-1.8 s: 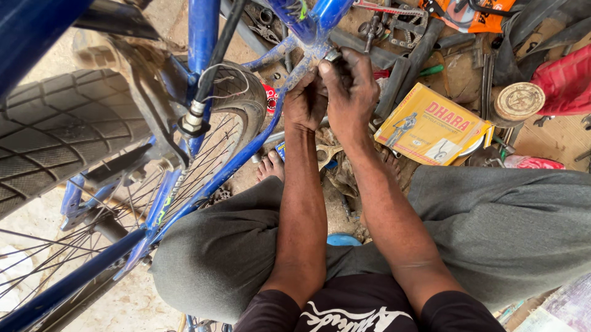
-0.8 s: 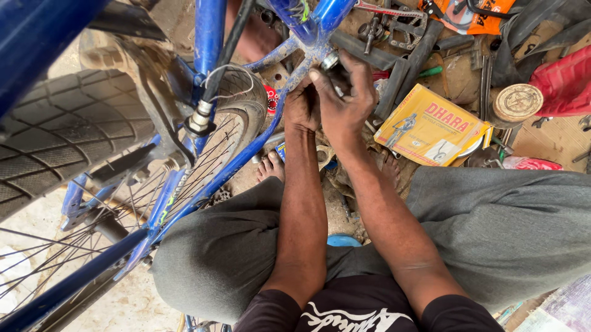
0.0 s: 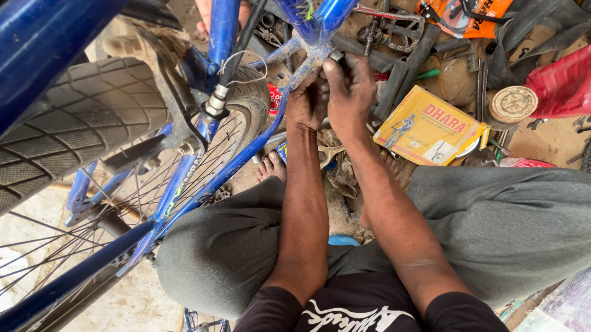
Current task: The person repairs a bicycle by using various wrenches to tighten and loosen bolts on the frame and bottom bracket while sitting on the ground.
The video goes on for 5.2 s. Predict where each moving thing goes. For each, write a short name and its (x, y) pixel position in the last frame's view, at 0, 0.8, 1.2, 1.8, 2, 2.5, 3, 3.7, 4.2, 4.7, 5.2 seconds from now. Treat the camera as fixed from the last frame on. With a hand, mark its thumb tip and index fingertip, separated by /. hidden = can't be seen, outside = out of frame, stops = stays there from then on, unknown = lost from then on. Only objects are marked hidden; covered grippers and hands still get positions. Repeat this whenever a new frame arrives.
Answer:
blue bicycle: (203, 131) (210, 115) (215, 112) (226, 108) (234, 105) (203, 90) (193, 102) (193, 100) (194, 99) (198, 109) (199, 100)
silver bottom bracket bearing cup: (335, 56) (333, 52) (332, 50) (326, 59) hidden hidden hidden (317, 60) (318, 58) (320, 56) (321, 54)
left hand: (314, 75)/(318, 66) (310, 65)/(316, 59) (313, 68)/(314, 59) (312, 69)/(309, 54) (315, 70)/(312, 55) (313, 67)/(320, 61) (310, 74)/(313, 64) (305, 71)/(308, 58) (308, 69)/(313, 62) (310, 67)/(316, 59) (312, 67)/(317, 58)
right hand: (329, 65)/(335, 60) (313, 81)/(320, 83) (327, 73)/(340, 76) (326, 72)/(337, 75) (332, 70)/(340, 71) (318, 77)/(327, 75) (314, 82)/(321, 78) (322, 74)/(333, 72) (316, 73)/(325, 70) (312, 77)/(322, 76) (321, 73)/(335, 70)

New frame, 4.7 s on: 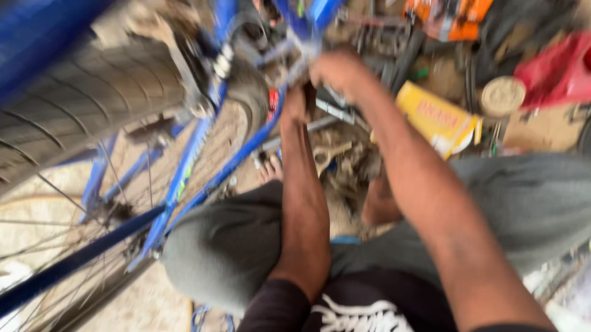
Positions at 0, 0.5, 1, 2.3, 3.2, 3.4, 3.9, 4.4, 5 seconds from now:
blue bicycle: (209, 109) (209, 101) (235, 107) (241, 119) (233, 110) (230, 102) (230, 104) (231, 108) (223, 116)
silver bottom bracket bearing cup: (321, 48) (322, 46) (328, 47) (330, 43) (361, 68) (373, 79) (365, 78) (360, 67) (334, 46)
left hand: (311, 63)/(317, 55) (313, 63)/(317, 55) (314, 57)/(311, 41) (316, 55)/(314, 44) (319, 58)/(316, 40) (320, 57)/(319, 39) (319, 57)/(316, 39) (321, 58)/(320, 41) (316, 60)/(312, 46)
right hand: (315, 68)/(324, 66) (323, 64)/(336, 59) (334, 68)/(343, 58) (326, 41)/(336, 40) (364, 92)/(370, 52) (370, 105)/(386, 60) (362, 105)/(375, 63) (355, 85)/(368, 53) (328, 60)/(343, 41)

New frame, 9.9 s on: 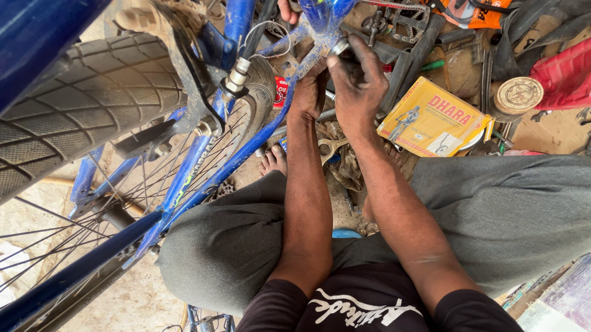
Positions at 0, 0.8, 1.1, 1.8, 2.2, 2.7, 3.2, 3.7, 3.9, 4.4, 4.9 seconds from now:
blue bicycle: (216, 116) (217, 119) (214, 119) (195, 122) (184, 121) (182, 123) (185, 123) (191, 122) (193, 122) (194, 119) (196, 113)
right hand: (333, 61)/(351, 38) (330, 66)/(347, 46) (331, 63)/(352, 42) (332, 63)/(352, 44) (331, 60)/(346, 42) (329, 62)/(349, 37) (333, 59)/(348, 40) (332, 63)/(350, 47) (335, 57)/(347, 44) (333, 54)/(347, 47) (337, 62)/(344, 59)

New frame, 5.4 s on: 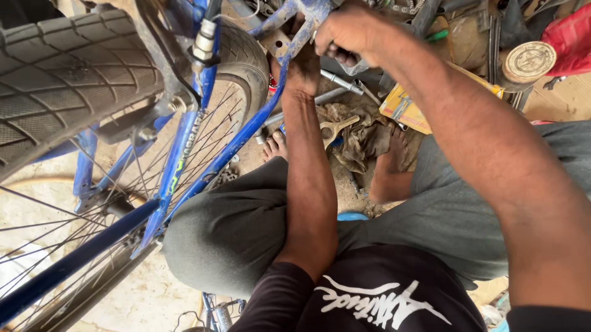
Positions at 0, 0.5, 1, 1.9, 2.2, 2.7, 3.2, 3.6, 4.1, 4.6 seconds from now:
blue bicycle: (196, 103) (172, 83) (170, 42) (163, 101) (188, 67) (158, 88) (161, 101) (165, 106) (154, 113) (155, 112)
silver bottom bracket bearing cup: (325, 22) (322, 17) (313, 40) (304, 66) (307, 51) (295, 58) (315, 30) (308, 18) stops
large flat silver wrench: hidden hidden hidden hidden outside (301, 13) (348, 3) (370, 22) (316, 47) (316, 48)
left hand: (277, 31)/(296, 17) (274, 22)/(290, 7) (327, 40)/(313, 33) (318, 60)/(308, 61) (328, 39)/(326, 43) (314, 51)/(310, 55) (327, 33)/(319, 39) (323, 40)/(312, 21) (321, 24)/(290, 2) (318, 25)/(297, 6)
right hand: (316, 47)/(320, 47) (323, 46)/(331, 40) outside (311, 5)/outside (299, 12)/(303, 0) (310, 31)/(314, 9) (349, 47)/(353, 40) (373, 14)/(370, 8) (299, 77)/(287, 73) (304, 67)/(294, 75)

